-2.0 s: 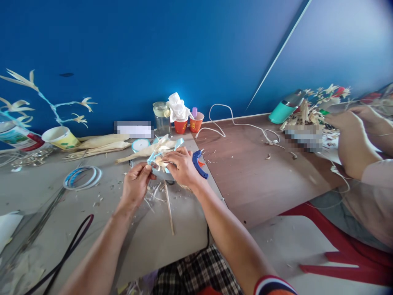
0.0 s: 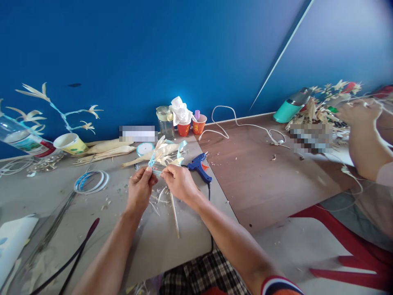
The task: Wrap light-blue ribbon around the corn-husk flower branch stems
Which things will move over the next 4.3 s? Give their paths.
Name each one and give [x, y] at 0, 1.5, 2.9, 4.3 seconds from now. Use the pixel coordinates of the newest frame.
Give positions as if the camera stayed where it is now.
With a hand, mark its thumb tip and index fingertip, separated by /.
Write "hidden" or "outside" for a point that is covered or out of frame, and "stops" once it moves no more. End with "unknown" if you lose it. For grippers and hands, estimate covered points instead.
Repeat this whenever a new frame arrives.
corn-husk flower branch with blue-wrapped stems: [154, 157] [155, 157] [142, 162] [148, 160]
left hand: [153, 167]/[154, 173] [148, 169]/[150, 176] [141, 164]/[142, 173] [144, 170]/[151, 172]
right hand: [163, 173]/[161, 178] [177, 168]/[181, 172] [163, 181]/[163, 179] [156, 178]/[151, 175]

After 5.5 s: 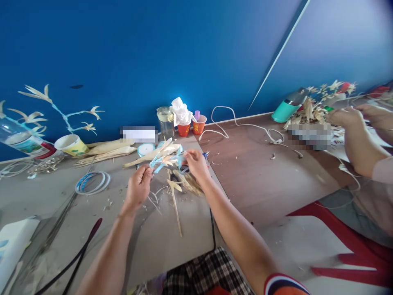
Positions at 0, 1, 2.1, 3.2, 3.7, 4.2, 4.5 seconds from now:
corn-husk flower branch with blue-wrapped stems: [160, 160] [159, 158] [162, 159] [162, 165] [151, 161] [142, 162] [141, 162]
light-blue ribbon strip: [176, 160] [185, 186] [180, 187] hidden [174, 186] [174, 185] [171, 184]
left hand: [154, 170]/[155, 173] [153, 169]/[155, 174] [156, 170]/[157, 175] [157, 170]/[161, 174] [151, 166]/[153, 169] [144, 164]/[147, 168] [143, 165]/[146, 167]
right hand: [185, 153]/[184, 152] [169, 172]/[162, 168] [168, 168]/[171, 176] unknown

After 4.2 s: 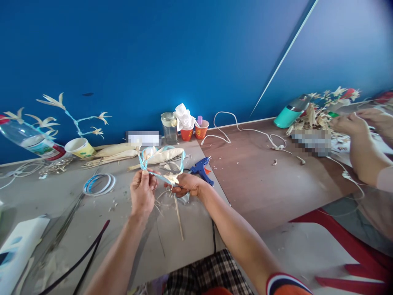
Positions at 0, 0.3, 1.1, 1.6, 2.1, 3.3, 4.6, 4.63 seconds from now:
light-blue ribbon strip: [176, 189] [173, 188] [162, 181] [163, 180] [165, 173] [170, 182] [162, 168] [162, 168]
left hand: [149, 169]/[151, 172] [148, 169]/[150, 171] [146, 171]/[151, 172] [149, 171]/[154, 173] [153, 172]/[159, 175] [148, 169]/[151, 173] [144, 167]/[147, 171] [144, 167]/[147, 171]
right hand: [166, 183]/[167, 187] [171, 172]/[168, 176] [161, 183]/[159, 174] [164, 187]/[164, 171] [171, 171]/[171, 176] [170, 173]/[172, 175] [170, 178]/[163, 162] [170, 179]/[164, 161]

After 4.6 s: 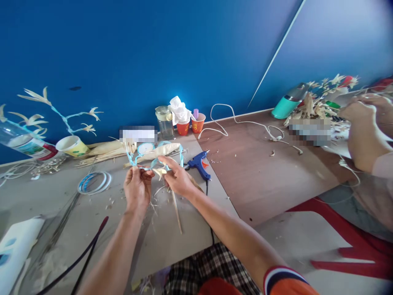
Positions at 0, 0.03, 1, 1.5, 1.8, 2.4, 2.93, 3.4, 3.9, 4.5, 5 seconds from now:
corn-husk flower branch with blue-wrapped stems: [136, 161] [137, 161] [128, 160] [128, 156] [141, 158] [143, 159] [140, 158] [150, 159] [154, 161] [159, 159] [160, 159]
light-blue ribbon strip: [157, 163] [157, 163] [150, 173] [153, 168] [163, 168] [166, 173] [166, 166] [167, 170] [172, 191] stops
left hand: [138, 163]/[141, 167] [138, 163]/[142, 167] [131, 166]/[136, 168] [130, 166]/[135, 169] [143, 168]/[145, 170] [145, 168]/[148, 169] [142, 166]/[145, 168] [151, 169]/[154, 169] [154, 169]/[157, 170] [161, 171]/[162, 166] [159, 170]/[161, 169]
right hand: [166, 173]/[158, 157] [165, 174]/[158, 156] [158, 175]/[160, 179] [168, 169]/[173, 169] [179, 156]/[184, 161] [174, 169]/[180, 172] [172, 160]/[167, 155] [163, 173]/[164, 174] [167, 172]/[174, 183] stops

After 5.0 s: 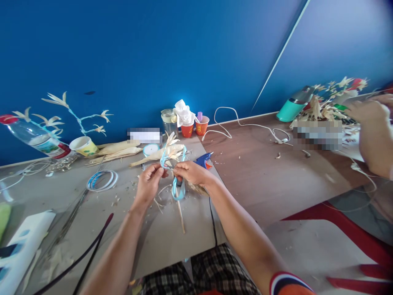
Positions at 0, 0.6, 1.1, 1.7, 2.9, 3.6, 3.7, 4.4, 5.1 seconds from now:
corn-husk flower branch with blue-wrapped stems: [165, 158] [171, 166] [173, 162] [174, 164] [173, 163] [175, 160] [175, 159] [173, 157] [171, 159]
light-blue ribbon strip: [178, 190] [182, 190] [185, 185] [183, 183] [182, 189] stops
left hand: [164, 168]/[166, 167] [167, 171]/[167, 178] [170, 172]/[170, 174] [168, 171]/[170, 174] [168, 170]/[169, 170] [162, 167]/[163, 164] [160, 169]/[160, 165] [173, 172]/[178, 167] [171, 171]/[175, 170]
right hand: [174, 170]/[178, 178] [178, 173]/[182, 180] [181, 167]/[181, 171] [180, 169]/[178, 171] [180, 170]/[180, 178] [181, 168]/[180, 174] [181, 167]/[180, 173] [180, 169]/[180, 172] [177, 168]/[178, 175]

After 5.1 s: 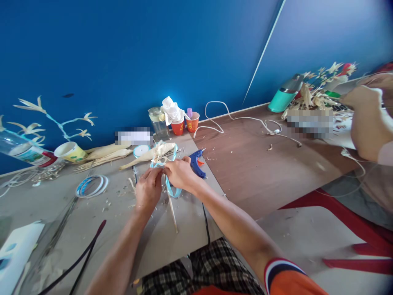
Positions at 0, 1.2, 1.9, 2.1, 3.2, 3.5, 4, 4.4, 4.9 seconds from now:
corn-husk flower branch with blue-wrapped stems: [160, 160] [144, 162] [142, 162] [142, 161] [145, 160] [152, 159] [153, 164] [156, 167] [156, 169]
light-blue ribbon strip: [173, 188] hidden [159, 172] [166, 176] [165, 171] [169, 162] [178, 161] [178, 160] [173, 163]
left hand: [160, 172]/[165, 171] [145, 170]/[149, 168] [141, 170]/[145, 168] [141, 170]/[145, 168] [143, 172]/[148, 169] [147, 173]/[153, 170] [150, 174]/[157, 173] [154, 175]/[159, 174] [157, 174]/[160, 176]

